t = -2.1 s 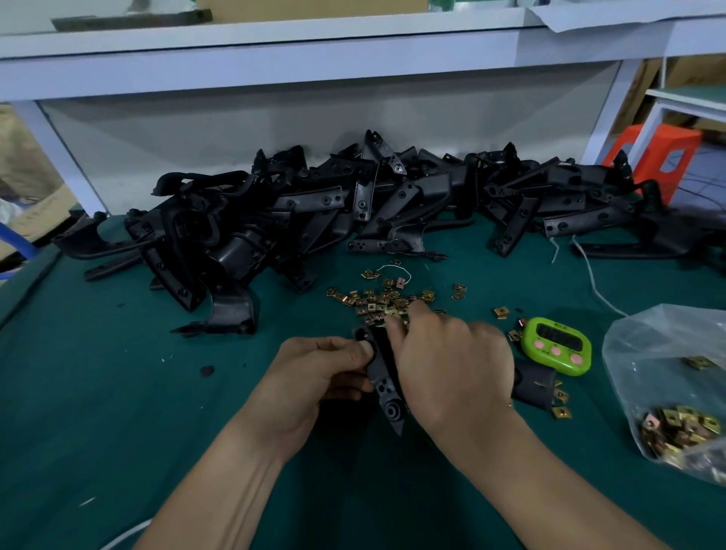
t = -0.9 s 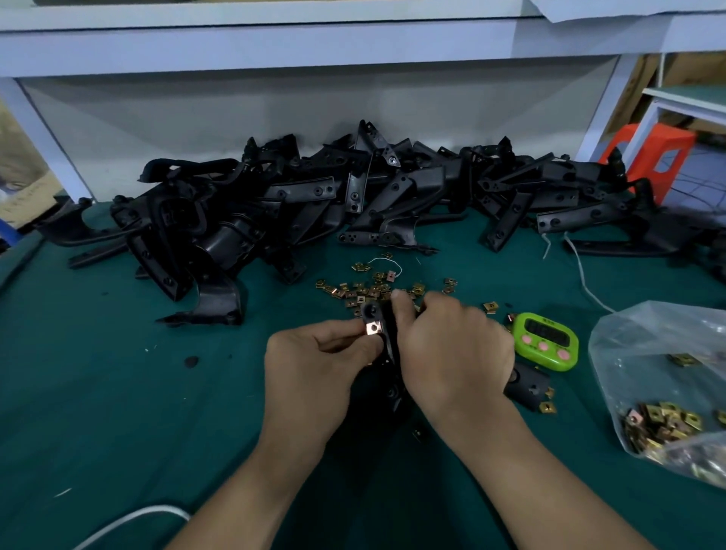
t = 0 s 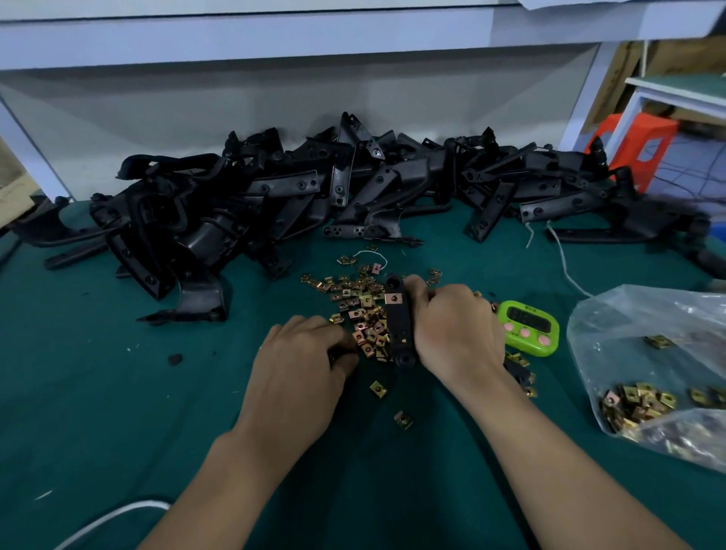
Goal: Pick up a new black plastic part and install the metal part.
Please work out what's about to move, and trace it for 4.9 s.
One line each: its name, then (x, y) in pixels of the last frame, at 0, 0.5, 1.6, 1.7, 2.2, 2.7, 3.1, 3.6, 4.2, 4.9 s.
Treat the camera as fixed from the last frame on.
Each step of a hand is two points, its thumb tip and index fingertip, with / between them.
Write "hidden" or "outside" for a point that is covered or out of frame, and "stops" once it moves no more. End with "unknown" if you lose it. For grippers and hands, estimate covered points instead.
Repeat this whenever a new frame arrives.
black plastic bracket: (403, 322) (397, 326) (422, 322) (430, 320) (405, 305) (406, 308) (399, 313) (405, 310) (401, 321) (385, 340)
brass clip nut: (394, 298) (387, 303) (411, 299) (418, 295) (387, 284) (396, 291) (387, 296) (397, 287) (388, 299) (367, 328)
brass clip nut: (378, 389) (378, 389) (378, 389) (378, 389) (378, 389) (378, 389) (378, 389) (376, 352) (378, 339) (374, 370)
left hand: (353, 359)/(351, 353) (339, 315)/(341, 302) (303, 312)/(329, 315) (312, 323)/(330, 314) (315, 340)/(323, 322) (331, 335)/(341, 339) (329, 348)/(344, 321) (377, 355)/(375, 352) (375, 343)/(381, 328) (378, 391)/(387, 340)
right hand: (415, 268)/(424, 326) (406, 270)/(418, 329) (428, 264)/(437, 314) (436, 265)/(442, 311) (420, 321)/(404, 281) (418, 311)/(420, 298) (412, 317)/(410, 298) (415, 311)/(415, 295) (402, 327)/(395, 303) (408, 326)/(391, 314)

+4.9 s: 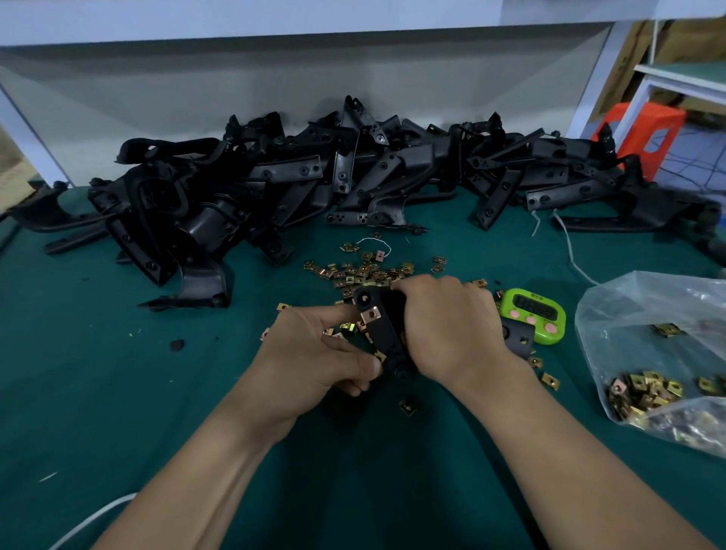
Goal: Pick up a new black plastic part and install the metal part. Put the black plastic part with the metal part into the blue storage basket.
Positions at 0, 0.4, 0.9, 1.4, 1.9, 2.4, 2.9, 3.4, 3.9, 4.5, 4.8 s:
black plastic bracket: (389, 327) (388, 338) (395, 321) (394, 321) (388, 319) (391, 309) (386, 317) (454, 258) outside hidden hidden
brass clip nut: (371, 314) (365, 330) (377, 305) (374, 305) (371, 302) (379, 285) (371, 291) (433, 218) outside hidden hidden
brass clip nut: (379, 356) (378, 370) (379, 340) (383, 353) (388, 341) (387, 331) (382, 338) (414, 269) outside hidden hidden
left hand: (383, 377)/(392, 327) (368, 391)/(386, 353) (387, 371)/(380, 309) (385, 361)/(381, 306) (392, 349)/(378, 300) (396, 343)/(391, 292) (390, 352)/(381, 290) (408, 270)/(414, 228) outside outside (500, 167)/(527, 150)
right hand: (413, 314)/(395, 301) (406, 314)/(393, 309) (421, 309)/(404, 293) (416, 314)/(406, 300) (414, 313)/(400, 286) (402, 323)/(396, 292) (390, 318)/(383, 287) (444, 299)/(439, 261) outside outside outside

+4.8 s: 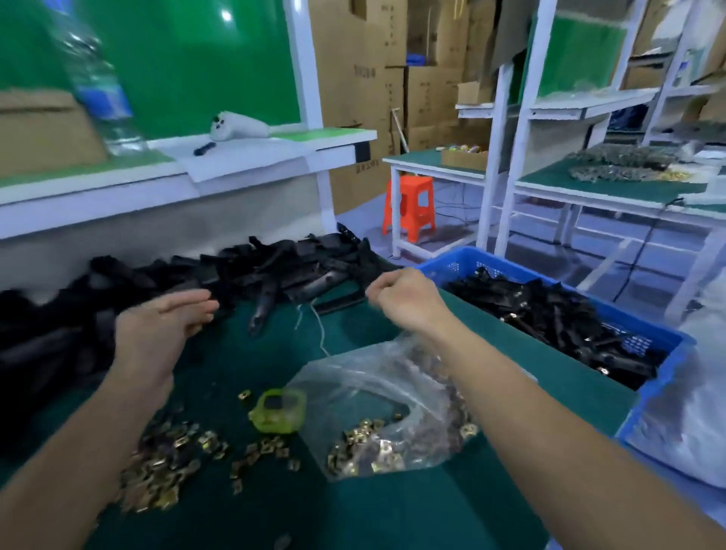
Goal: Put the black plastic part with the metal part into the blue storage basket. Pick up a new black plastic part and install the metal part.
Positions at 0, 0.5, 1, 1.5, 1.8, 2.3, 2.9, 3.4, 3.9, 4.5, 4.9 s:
black plastic bracket: (265, 304) (265, 304) (241, 281) (139, 422) (141, 447) (111, 451) (83, 457) (125, 483) (133, 463) (184, 446) (182, 449)
left hand: (202, 313)/(212, 299) (25, 525)/(33, 498) (40, 531)/(52, 509) (21, 519)/(19, 489) (57, 510)/(62, 485) (61, 508)/(56, 473) outside/(39, 481) (47, 493)/(30, 490) (71, 495)/(103, 497) (90, 520)/(95, 506) (76, 534)/(88, 522)
right hand: (378, 297)/(363, 302) (232, 304)/(274, 285) (235, 312)/(237, 310) (145, 461)/(153, 431) (187, 450)/(144, 452) (85, 469)/(128, 452) (92, 491)/(72, 456) (159, 397)/(102, 476) (119, 446)/(116, 434) (163, 404)/(151, 421) (158, 410)/(147, 427)

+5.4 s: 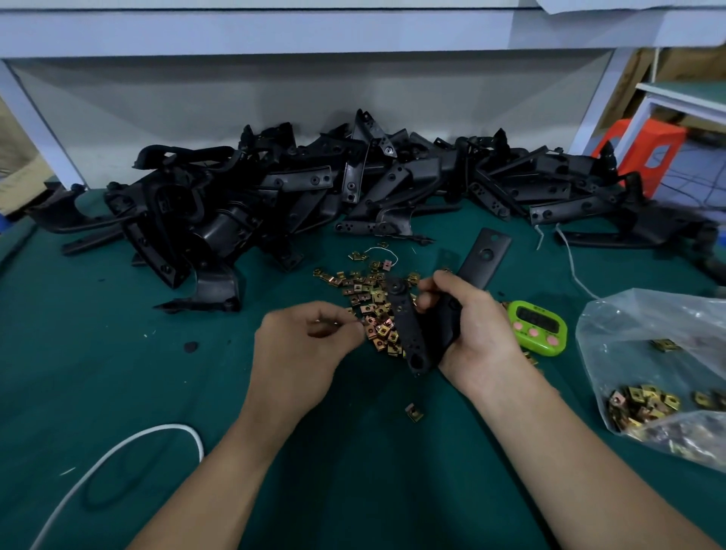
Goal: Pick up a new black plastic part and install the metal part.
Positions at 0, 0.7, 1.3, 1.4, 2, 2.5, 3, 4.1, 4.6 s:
black plastic bracket: (438, 320) (432, 322) (429, 323) (430, 324) (430, 324) (428, 326) (419, 329) (450, 315) (447, 317)
brass clip nut: (361, 322) (383, 325) (378, 324) (379, 325) (379, 327) (383, 332) (378, 334) (415, 301) (413, 301)
left hand: (363, 327)/(358, 325) (386, 329)/(381, 319) (372, 330)/(375, 324) (372, 330)/(375, 323) (381, 339)/(382, 331) (380, 341)/(385, 333) (378, 341)/(379, 333) (385, 347)/(387, 322) (379, 344)/(395, 319)
right hand: (426, 274)/(418, 285) (415, 271)/(406, 288) (413, 273)/(408, 292) (413, 274)/(408, 291) (408, 276)/(402, 295) (406, 277)/(401, 296) (406, 276)/(399, 301) (441, 269)/(443, 282) (439, 273)/(438, 283)

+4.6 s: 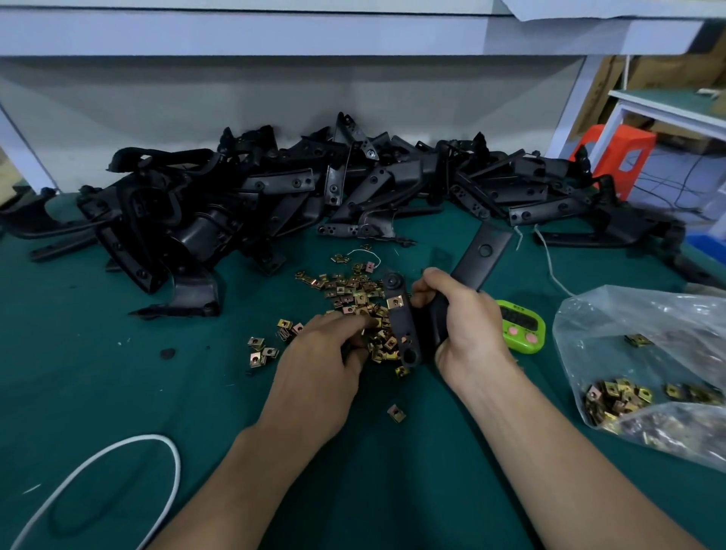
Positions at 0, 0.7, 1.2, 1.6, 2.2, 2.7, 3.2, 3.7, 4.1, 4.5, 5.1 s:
black plastic bracket: (429, 318) (427, 319) (426, 320) (425, 321) (419, 327) (421, 329) (423, 325) (420, 325) (417, 329) (417, 326) (408, 322)
brass clip nut: (395, 302) (392, 301) (391, 307) (390, 311) (383, 323) (385, 322) (389, 309) (386, 314) (383, 316) (383, 312) (375, 306)
brass clip nut: hidden (382, 338) (398, 351) (396, 355) (389, 365) (391, 364) (391, 346) (384, 351) (379, 352) (387, 356) (378, 348)
left hand: (362, 347)/(377, 321) (385, 349)/(386, 332) (398, 358)/(397, 346) (398, 359)/(397, 347) (384, 368)/(376, 344) (386, 368)/(378, 341) (387, 342)/(387, 336) (380, 350)/(382, 340) (373, 354)/(369, 333) (387, 357)/(383, 335) (370, 345)/(362, 321)
right hand: (420, 274)/(419, 283) (414, 272)/(412, 288) (410, 273)/(407, 291) (406, 273)/(406, 290) (397, 281)/(396, 296) (398, 282)/(400, 296) (410, 275)/(408, 291) (406, 277)/(406, 294) (407, 278)/(405, 294) (414, 272)/(407, 288) (409, 272)/(406, 281)

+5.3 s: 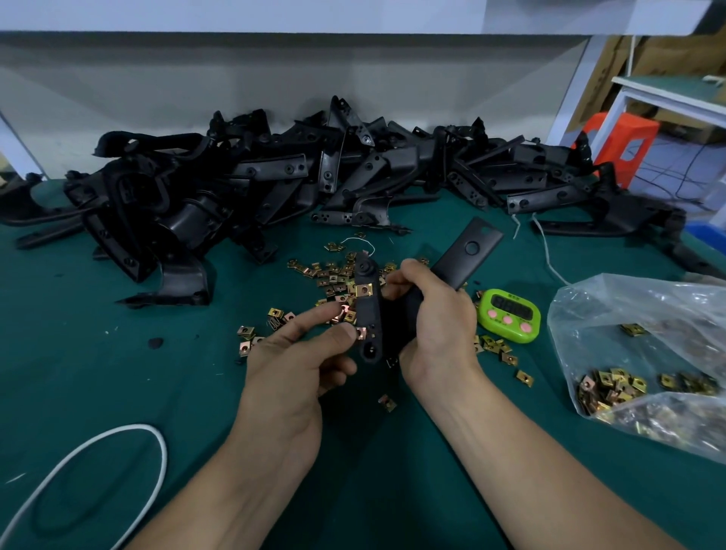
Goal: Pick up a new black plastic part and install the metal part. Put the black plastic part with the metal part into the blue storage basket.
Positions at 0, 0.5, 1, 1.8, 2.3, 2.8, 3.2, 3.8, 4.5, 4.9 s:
black plastic bracket: (397, 311) (400, 310) (401, 309) (397, 315) (416, 291) outside outside hidden hidden hidden
brass clip nut: (364, 290) (366, 286) (371, 283) (367, 298) (376, 273) (683, 275) outside hidden hidden hidden
left hand: (355, 330)/(343, 306) (353, 324)/(345, 316) (352, 324)/(348, 318) (400, 347)/(363, 268) (390, 316)/(393, 282) outside outside (509, 196)/(543, 184) (322, 308)/(327, 288) (344, 311)/(344, 284)
right hand: (397, 263)/(391, 272) (396, 261)/(387, 272) (402, 260)/(391, 277) (400, 267)/(393, 277) (404, 246)/(390, 260) (648, 256)/(648, 267) outside outside (351, 217)/(362, 175) (366, 194)/(358, 180)

